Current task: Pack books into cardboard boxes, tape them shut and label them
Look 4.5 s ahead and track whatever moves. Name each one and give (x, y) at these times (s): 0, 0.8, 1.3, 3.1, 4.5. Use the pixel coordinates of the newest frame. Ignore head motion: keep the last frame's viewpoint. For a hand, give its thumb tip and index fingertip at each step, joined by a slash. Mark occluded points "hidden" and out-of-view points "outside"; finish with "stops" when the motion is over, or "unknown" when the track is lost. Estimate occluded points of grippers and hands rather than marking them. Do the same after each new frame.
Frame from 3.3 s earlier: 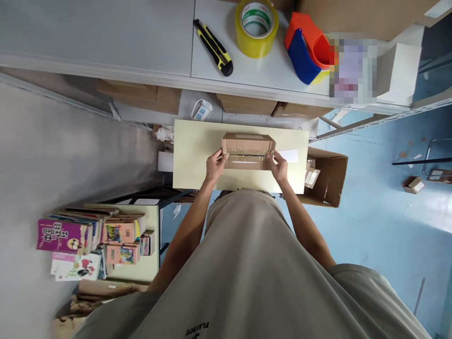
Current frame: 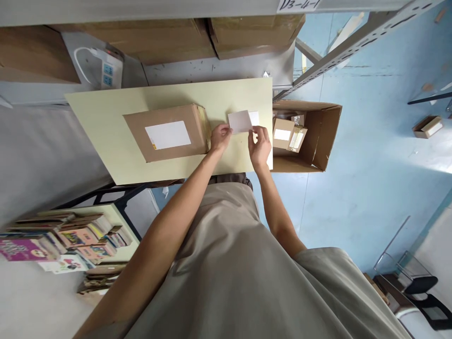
white label with yellow corner mark: (240, 121) (231, 126) (243, 122) hidden (52, 209)
white label with yellow corner mark: (254, 119) (254, 119) hidden (241, 118) hidden
left hand: (233, 128)/(230, 125) (230, 115)/(229, 122) (231, 126)/(227, 120) (253, 128)/(261, 118) (106, 212)/(120, 204)
right hand: (251, 130)/(248, 127) (226, 133)/(228, 126) (253, 122)/(252, 125) unknown

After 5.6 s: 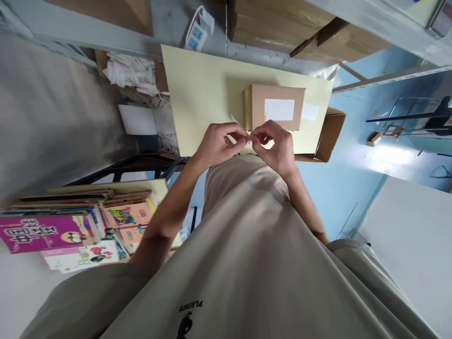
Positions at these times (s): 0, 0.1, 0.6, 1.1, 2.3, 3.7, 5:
white label with yellow corner mark: (242, 130) (241, 131) (269, 111) (287, 121) (279, 165) (282, 109) (277, 109)
left hand: (248, 141)/(245, 142) (244, 140)/(240, 142) (152, 108)/(148, 118) unknown
right hand: (241, 139)/(248, 134) (242, 139)/(248, 134) (282, 117)/(278, 125) (299, 125)/(292, 134) (283, 184)/(274, 175) (297, 106)/(296, 116) (287, 105)/(285, 109)

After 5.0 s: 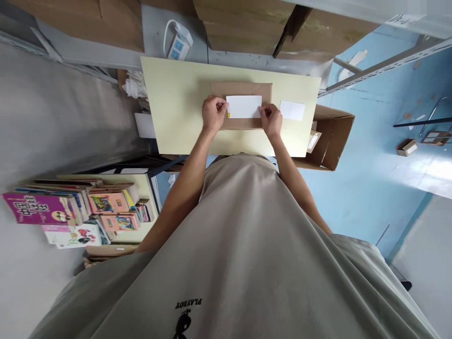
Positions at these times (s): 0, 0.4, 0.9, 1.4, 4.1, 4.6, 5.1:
small taped cardboard box: (242, 105) (242, 105) (242, 105) (242, 105) (250, 113) (255, 140) (224, 127)
white label with yellow corner mark: (244, 106) (243, 105) (244, 106) (243, 109) (256, 115) hidden hidden
left hand: (234, 97)/(225, 105) (234, 97)/(225, 104) (234, 99)/(224, 104) (233, 99)/(224, 104) (227, 135)/(223, 123) (232, 125)/(229, 129) (248, 128)/(241, 131)
right hand: (255, 102)/(258, 108) (257, 103)/(259, 110) (254, 104)/(258, 110) (254, 110)/(259, 112) (268, 129)/(264, 124) (279, 136)/(275, 141) (291, 143)/(294, 152)

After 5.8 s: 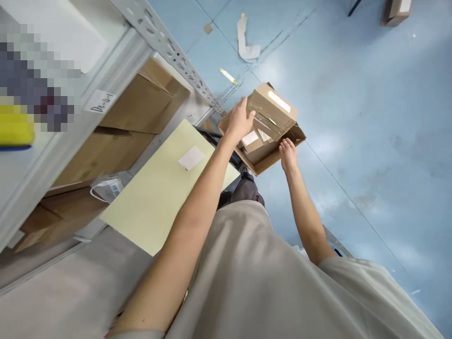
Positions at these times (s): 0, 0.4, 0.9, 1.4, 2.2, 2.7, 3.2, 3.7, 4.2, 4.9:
white label with yellow corner mark: (279, 101) (274, 109) (274, 109) hidden hidden hidden hidden hidden hidden hidden
left hand: (255, 109)/(253, 97) (214, 181)/(218, 176) (175, 231)/(176, 223) (160, 328)/(158, 319) outside outside unknown
right hand: (283, 137)/(281, 135) (253, 152)/(253, 153) (195, 183)/(203, 175) (148, 315)/(159, 291) outside/(161, 335) outside outside/(206, 335) outside outside outside

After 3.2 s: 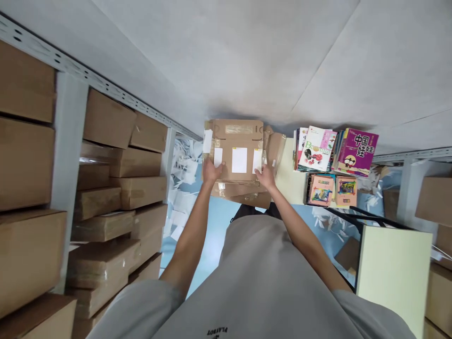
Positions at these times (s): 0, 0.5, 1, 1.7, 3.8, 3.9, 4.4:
flattened cardboard box with white labels: (239, 153) (252, 155) (271, 157) (281, 159) (244, 152) (245, 154) (204, 152)
right hand: (252, 168)/(256, 165) (267, 171)/(275, 171) (292, 174)/(300, 170) (301, 183)/(309, 179) (256, 165)/(263, 163) (257, 166)/(265, 165) (219, 174)/(223, 162)

